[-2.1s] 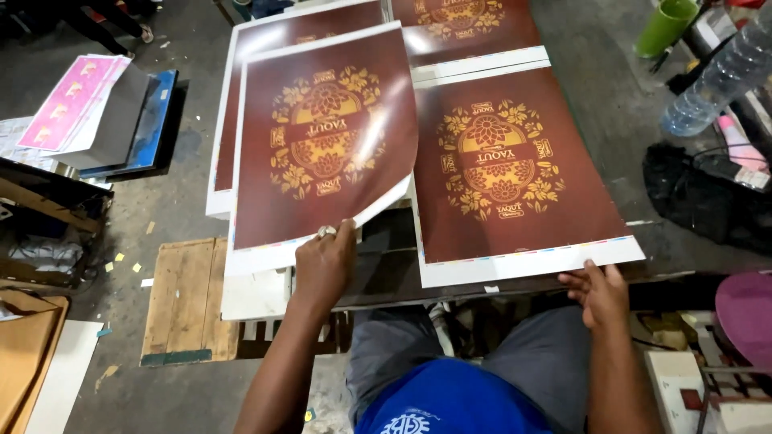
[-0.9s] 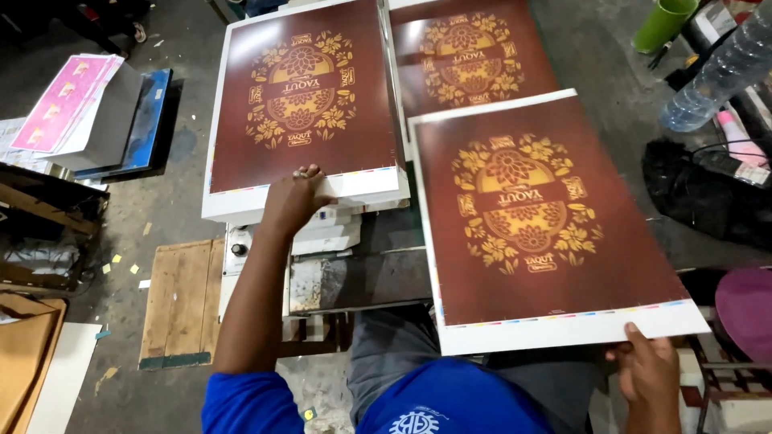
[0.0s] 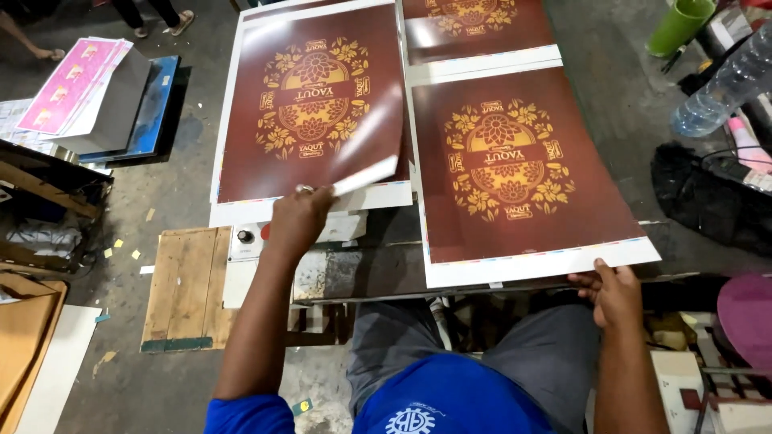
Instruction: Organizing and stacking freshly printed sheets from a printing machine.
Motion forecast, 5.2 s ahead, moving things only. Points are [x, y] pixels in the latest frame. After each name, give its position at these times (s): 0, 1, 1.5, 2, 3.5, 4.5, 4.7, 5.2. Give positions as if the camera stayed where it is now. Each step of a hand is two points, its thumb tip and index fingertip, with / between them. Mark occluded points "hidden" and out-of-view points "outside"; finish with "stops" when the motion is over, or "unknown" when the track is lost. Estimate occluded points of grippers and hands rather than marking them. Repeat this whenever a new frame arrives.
maroon and gold printed sheet: [507, 164] [488, 60] [488, 60] [488, 60] hidden hidden hidden hidden
maroon and gold printed sheet: [314, 99] [461, 180] [533, 211] [509, 182] [448, 47] [448, 47] [448, 47] hidden
maroon and gold printed sheet: [392, 183] [392, 183] [314, 104] [318, 122] [525, 214] [461, 14] stops
maroon and gold printed sheet: hidden hidden [393, 160] [393, 160] [393, 160] [329, 136] [362, 157] [438, 183]
left hand: [330, 196]/[327, 192] [386, 235]/[379, 223] [325, 197]/[323, 192] [339, 220]/[337, 209] [345, 201]/[333, 170] [361, 235]/[360, 224] [433, 280]/[428, 266] [407, 231]/[407, 225]
right hand: [598, 263]/[595, 257] [577, 293]/[576, 283] [629, 330]/[631, 323] [593, 289]/[594, 279] [628, 335]/[628, 327] [586, 285]/[592, 273] [534, 297]/[533, 283] [551, 299]/[547, 290]

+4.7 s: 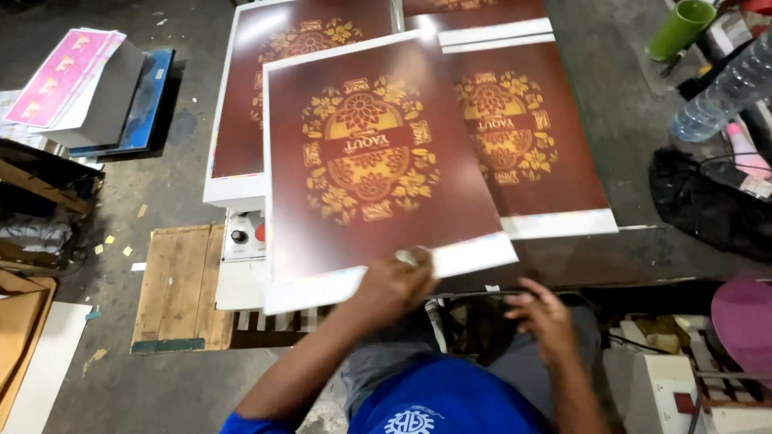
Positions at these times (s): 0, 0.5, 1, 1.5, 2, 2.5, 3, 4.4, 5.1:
maroon and gold printed sheet: [369, 149] [443, 179] [520, 211] [520, 201] [470, 14] stops
maroon and gold printed sheet: [302, 43] [302, 43] [302, 43] [311, 83] [304, 88] [389, 169] [498, 180] [487, 49] [487, 49]
maroon and gold printed sheet: hidden hidden hidden [376, 148] [376, 148] [376, 148] [376, 148] [319, 125] [456, 185]
left hand: [432, 277]/[427, 263] [406, 227]/[406, 221] [347, 191]/[334, 161] [327, 161]/[324, 164] [320, 173]/[322, 169] [473, 302]/[464, 282] [378, 209]/[364, 187] [354, 221]/[353, 211] [408, 228]/[402, 227]
right hand: [530, 296]/[529, 282] [547, 298]/[543, 289] [617, 332]/[615, 326] [606, 322]/[607, 315] [579, 275]/[588, 264] [493, 290]/[480, 278] [595, 307]/[598, 298] [555, 266]/[561, 253] [569, 300]/[571, 290]

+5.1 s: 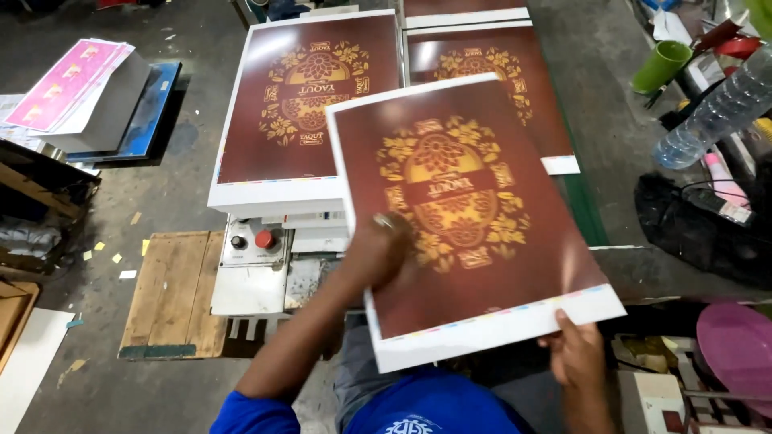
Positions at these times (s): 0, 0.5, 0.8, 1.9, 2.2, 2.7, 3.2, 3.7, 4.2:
maroon and gold printed sheet: [454, 195] [517, 223] [506, 196] [461, 39] stops
maroon and gold printed sheet: [308, 92] [308, 92] [315, 91] [397, 161] [444, 175] [517, 221] [496, 169] [442, 9] [442, 9]
maroon and gold printed sheet: hidden hidden hidden [293, 84] [293, 84] [293, 84] [319, 109] [251, 132] [263, 178]
left hand: [405, 237]/[399, 236] [346, 195]/[333, 175] [341, 189]/[337, 184] [455, 293]/[454, 274] [371, 207]/[363, 194] [336, 194]/[327, 178] [325, 201]/[325, 204] [370, 264]/[366, 253] [397, 277]/[393, 260]
right hand: [559, 312]/[561, 302] [606, 340]/[608, 332] [585, 301]/[590, 291] [482, 285]/[471, 274] [547, 300]/[545, 290] [614, 345]/[613, 338] [577, 279]/[576, 273] [533, 269]/[533, 259] [495, 283]/[491, 276]

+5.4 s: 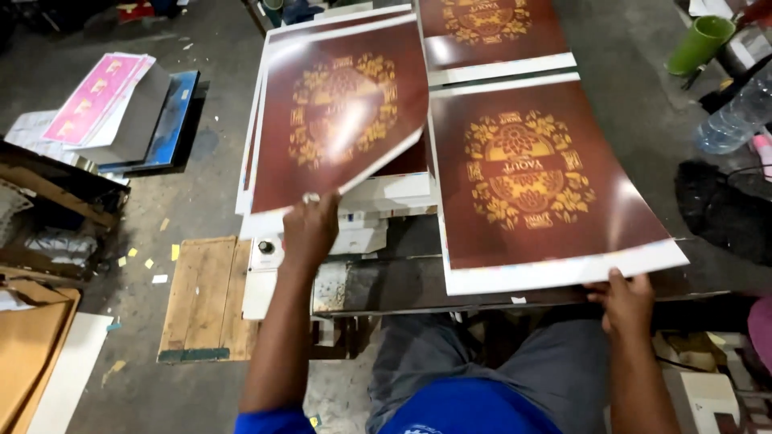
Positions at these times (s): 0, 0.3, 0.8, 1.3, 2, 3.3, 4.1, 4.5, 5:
maroon and gold printed sheet: [526, 171] [522, 122] [522, 122] [522, 122] [522, 122] [522, 122] hidden hidden hidden
maroon and gold printed sheet: [343, 111] [357, 133] [407, 187] [529, 210] [535, 204] [497, 59] stops
maroon and gold printed sheet: [404, 163] [404, 163] [404, 163] [404, 163] [358, 133] [482, 191] [535, 211] [529, 156] [544, 98]
maroon and gold printed sheet: hidden hidden hidden hidden [348, 43] [348, 43] [342, 118] [366, 148] [422, 191]
left hand: [334, 200]/[334, 197] [348, 250]/[351, 235] [468, 299]/[464, 280] [352, 220]/[343, 187] [347, 218]/[346, 213] [384, 217]/[375, 199] [340, 186]/[334, 192] [358, 238]/[358, 234] [469, 304]/[462, 285]
right hand: [613, 268]/[614, 258] [596, 252]/[605, 245] [519, 286]/[511, 279] [644, 335]/[645, 312] [609, 324]/[606, 314] [594, 307]/[589, 298] [623, 326]/[621, 317] [590, 246]/[587, 239] [502, 300]/[496, 283]

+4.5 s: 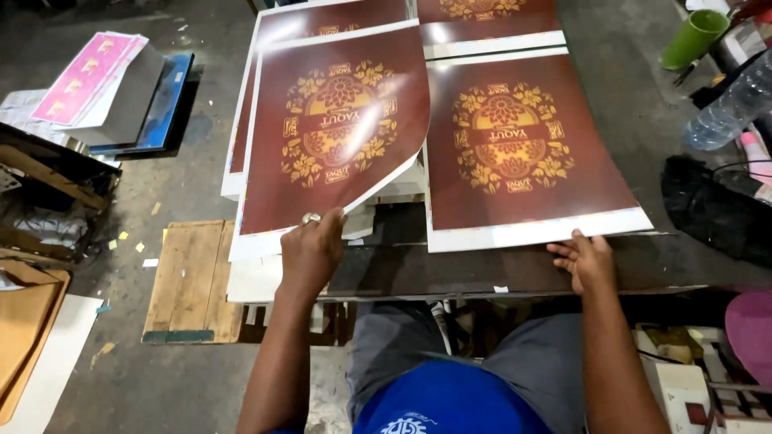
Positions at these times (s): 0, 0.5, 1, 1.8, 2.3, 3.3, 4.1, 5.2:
maroon and gold printed sheet: [511, 140] [500, 66] [500, 66] [500, 66] [500, 66] hidden hidden hidden
maroon and gold printed sheet: [340, 125] [380, 163] [487, 197] [520, 178] [483, 32] stops
maroon and gold printed sheet: [332, 24] [332, 24] [332, 24] [345, 107] [350, 130] [535, 205] [513, 157] [467, 65]
maroon and gold printed sheet: hidden hidden hidden [320, 22] [320, 22] [320, 22] [337, 136] hidden
left hand: [340, 221]/[340, 217] [450, 289]/[442, 269] [365, 189]/[354, 161] [339, 197]/[342, 194] [390, 268]/[393, 250] [341, 195]/[333, 169] [347, 234]/[346, 223] [344, 200]/[322, 171]
right hand: [577, 235]/[574, 228] [486, 287]/[481, 270] [603, 311]/[599, 300] [591, 295]/[593, 287] [545, 269]/[549, 256] [632, 339]/[629, 334] [594, 266]/[591, 258] unknown

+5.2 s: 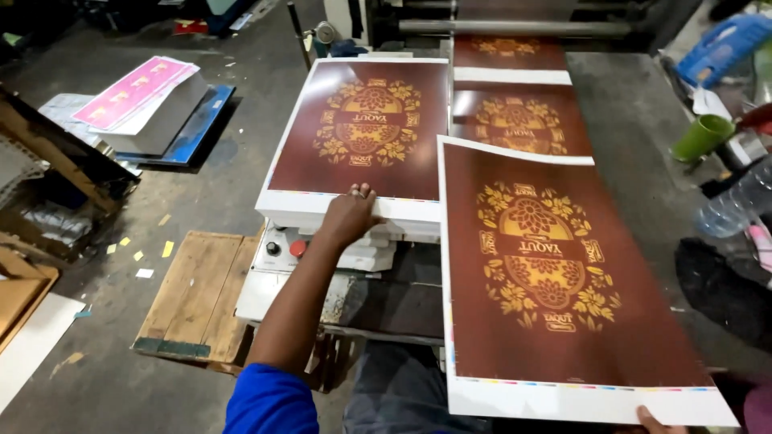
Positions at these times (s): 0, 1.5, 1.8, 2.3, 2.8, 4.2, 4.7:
maroon and gold printed sheet: [367, 123] [389, 151] [450, 225] [528, 243] [576, 282] [559, 161] [559, 161]
maroon and gold printed sheet: hidden [440, 138] [440, 138] [440, 138] [440, 138] [475, 239] [543, 226]
left hand: [384, 223]/[369, 193] [400, 216]/[395, 214] [473, 347]/[471, 329] [394, 297]/[399, 275] [384, 222]/[372, 195] [498, 343]/[498, 320] [389, 211]/[373, 177]

